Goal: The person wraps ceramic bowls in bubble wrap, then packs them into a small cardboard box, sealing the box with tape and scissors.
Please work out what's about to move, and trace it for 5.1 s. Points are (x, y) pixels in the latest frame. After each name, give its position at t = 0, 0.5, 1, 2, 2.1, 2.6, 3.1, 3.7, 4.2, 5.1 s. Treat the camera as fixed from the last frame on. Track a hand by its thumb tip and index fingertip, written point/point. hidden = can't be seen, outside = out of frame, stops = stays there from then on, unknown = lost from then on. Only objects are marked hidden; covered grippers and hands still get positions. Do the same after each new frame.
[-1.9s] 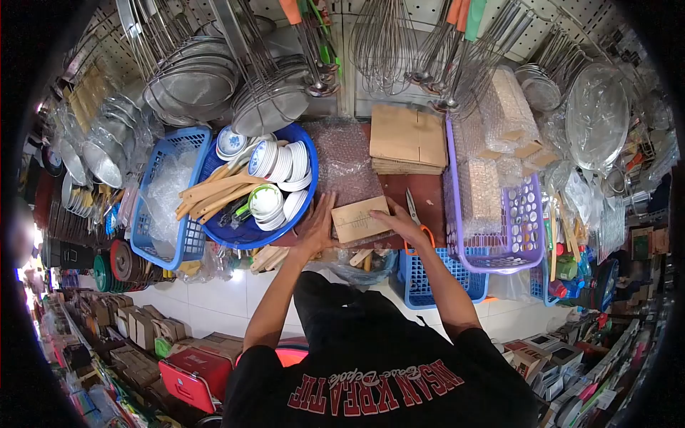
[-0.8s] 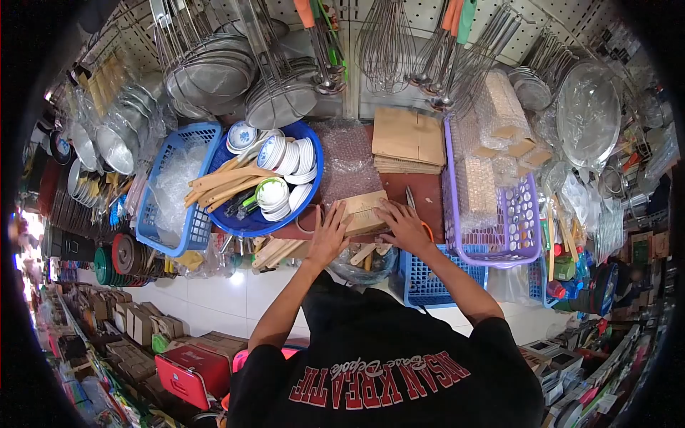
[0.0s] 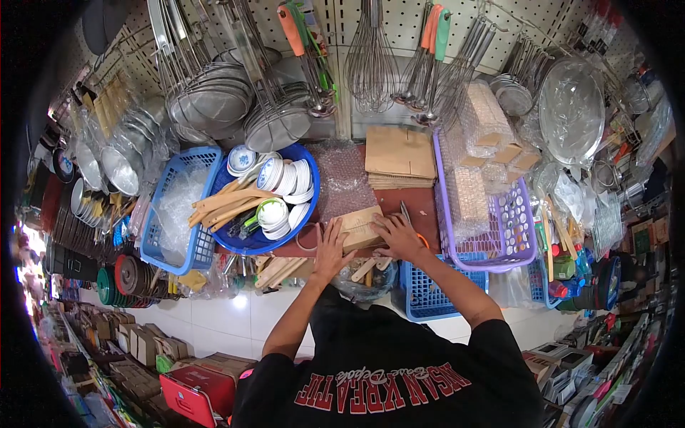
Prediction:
bubble wrap sheet: (346, 188) (346, 188) (346, 188) (347, 198) (346, 201) (349, 202) (347, 194) (348, 200) (350, 199) (352, 211)
left hand: (355, 251)/(347, 231) (353, 250)/(347, 227) (356, 260)/(350, 233) (360, 251)/(351, 227) (362, 230)/(355, 216) (368, 200)/(355, 209) (364, 193)/(356, 199) (380, 267)/(379, 244) (369, 254)/(376, 229) (377, 253)/(372, 212)
right hand: (378, 250)/(372, 225) (379, 244)/(370, 223) (383, 253)/(363, 229) (383, 253)/(361, 223) (384, 252)/(361, 223) (385, 245)/(365, 221) (380, 231)/(376, 222) (377, 235)/(367, 231) (373, 230)/(364, 228) (375, 214)/(375, 211)

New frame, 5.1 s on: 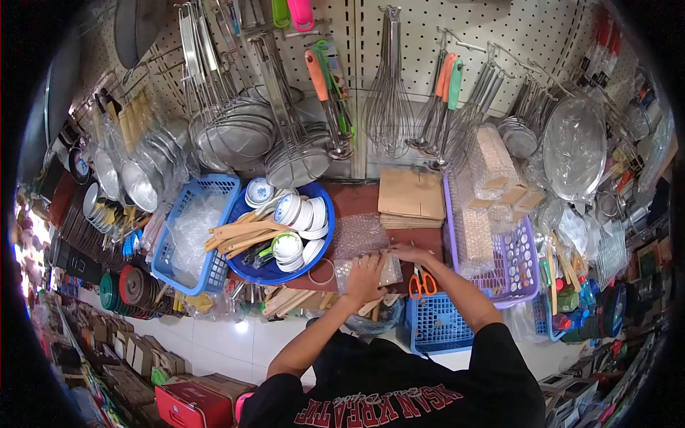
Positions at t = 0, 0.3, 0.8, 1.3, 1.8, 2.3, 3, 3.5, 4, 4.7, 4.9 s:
bubble wrap sheet: (363, 248) (363, 249) (362, 247) (364, 251) (365, 248) (363, 251) (364, 252) (365, 250) (371, 260) stops
left hand: (386, 289)/(383, 251) (384, 287)/(380, 247) (381, 287)/(374, 251) (371, 292)/(362, 258) (369, 287)/(357, 249) (360, 294)/(357, 253) (360, 292)/(356, 253) (361, 273)/(349, 242) (368, 267)/(360, 260) stops
right hand: (386, 252)/(385, 249) (391, 240)/(391, 240) (387, 287)/(378, 247) (386, 293)/(384, 259) (381, 286)/(381, 249) (387, 292)/(384, 254) (385, 290)/(385, 255) (383, 265)/(384, 243) (387, 264)/(391, 261) (386, 249)/(390, 245) (381, 243)/(383, 233)

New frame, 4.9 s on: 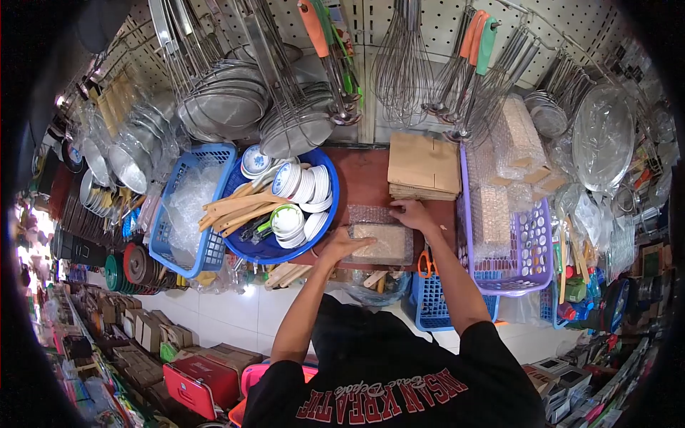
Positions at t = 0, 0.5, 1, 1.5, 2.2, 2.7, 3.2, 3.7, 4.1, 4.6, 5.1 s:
small sealed cardboard box: (379, 242) (379, 242) (378, 242) (373, 242) (385, 263) (393, 302) (410, 307) (498, 257) (516, 214) (511, 209) (510, 209)
bubble wrap sheet: (380, 235) (381, 235) (378, 239) (373, 241) (385, 265) (392, 304) (408, 310) (496, 260) (514, 219) (509, 215) (508, 215)
left hand: (374, 242)/(364, 240) (377, 242)/(369, 239) (378, 242)/(366, 236) (369, 239)/(354, 221) (383, 288)/(368, 264) (386, 328)/(379, 297) (401, 332)/(397, 301) (482, 282)/(472, 240) (510, 226)/(492, 199) (503, 214)/(485, 197) (503, 215)/(485, 196)
right hand: (389, 215)/(392, 204) (386, 221)/(383, 211) (387, 227)/(382, 220) (388, 267)/(386, 224) (398, 277)/(398, 261) (400, 325)/(406, 302) (410, 344)/(431, 309) (501, 287)/(507, 265) (528, 228)/(519, 217) (523, 223)/(517, 215) (523, 224)/(516, 217)

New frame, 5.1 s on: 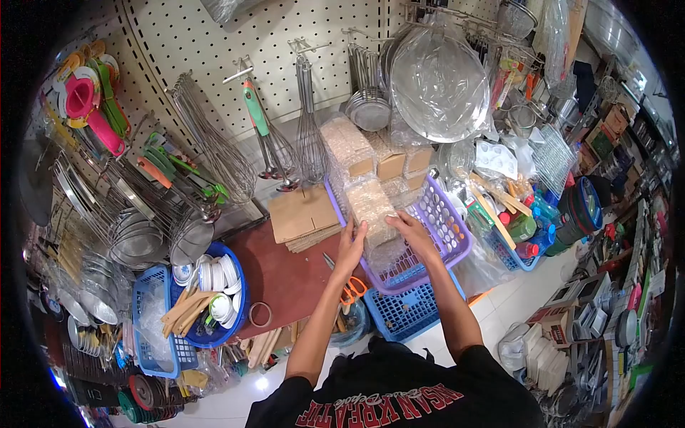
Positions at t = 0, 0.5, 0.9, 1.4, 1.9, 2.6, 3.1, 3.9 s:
foldable brown cardboard box: (304, 213) (304, 213) (304, 213) (304, 213) (304, 213) (302, 210) (302, 253) (290, 292)
left hand: (364, 222)/(352, 213) (363, 222)/(349, 214) (360, 224)/(347, 216) (334, 259)/(332, 248) (315, 289)/(318, 283) (277, 234)/(270, 231) (283, 282)/(277, 274) (273, 311)/(262, 295)
right hand: (389, 218)/(387, 214) (390, 219)/(390, 214) (397, 218)/(397, 207) (395, 240)/(397, 234) (323, 259)/(320, 258) (321, 222)/(322, 226) (332, 258)/(333, 257) (302, 310)/(310, 272)

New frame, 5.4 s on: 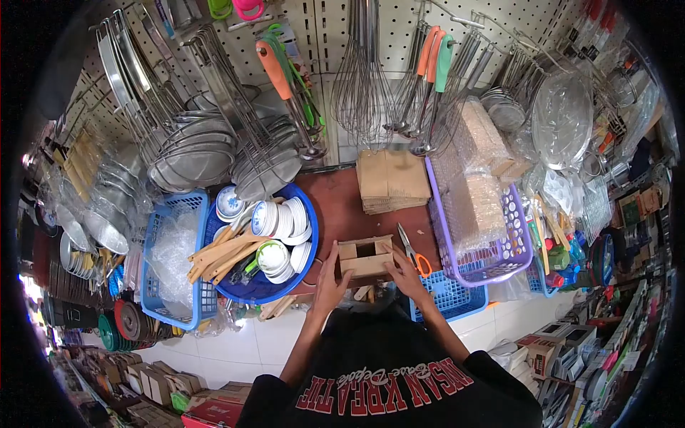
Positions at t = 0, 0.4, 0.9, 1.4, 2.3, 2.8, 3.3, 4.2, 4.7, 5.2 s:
roll of clear tape: (312, 273) (312, 273) (314, 276) (329, 290) (342, 304) (345, 296) (332, 294) (332, 295) (328, 304) (334, 316)
left hand: (351, 269)/(339, 247) (350, 272)/(344, 254) (318, 291)/(313, 283) (332, 308)/(327, 302) (340, 330)/(336, 325) (342, 324)/(344, 317) (340, 320)/(336, 318) (344, 320)/(338, 320) (343, 324)/(337, 321) (340, 331)/(332, 332)
right hand: (385, 264)/(384, 245) (384, 261)/(389, 242) (384, 262)/(384, 247) (381, 266)/(384, 250) (341, 335)/(337, 316) (345, 324)/(338, 309) (341, 318)/(334, 309) (344, 317)/(336, 310) (350, 314)/(350, 308) (358, 309)/(357, 307)

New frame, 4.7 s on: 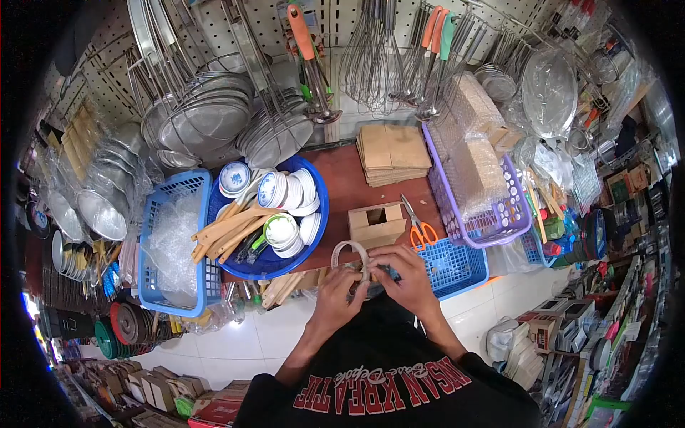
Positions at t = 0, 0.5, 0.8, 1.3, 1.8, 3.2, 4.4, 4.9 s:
roll of clear tape: (350, 263) (356, 276) (355, 277) (356, 278) (357, 278) (345, 266) (341, 273) (338, 266)
orange-handled scissors: (416, 224) (416, 224) (416, 224) (416, 224) (416, 224) (425, 247) (383, 281) (402, 271)
left hand: (367, 284)/(361, 280) (363, 293)/(355, 295) (365, 287)/(352, 254) (365, 277)/(347, 249) (365, 275)/(352, 250) (334, 255)/(340, 254) (338, 263)/(341, 263) (349, 267)/(338, 248)
right hand: (375, 270)/(376, 262) (383, 263)/(381, 262) (374, 270)/(373, 268) (371, 274)/(370, 271) (371, 273)/(370, 270) (420, 275)/(427, 249) (396, 290)/(389, 268) (409, 283)/(409, 263)

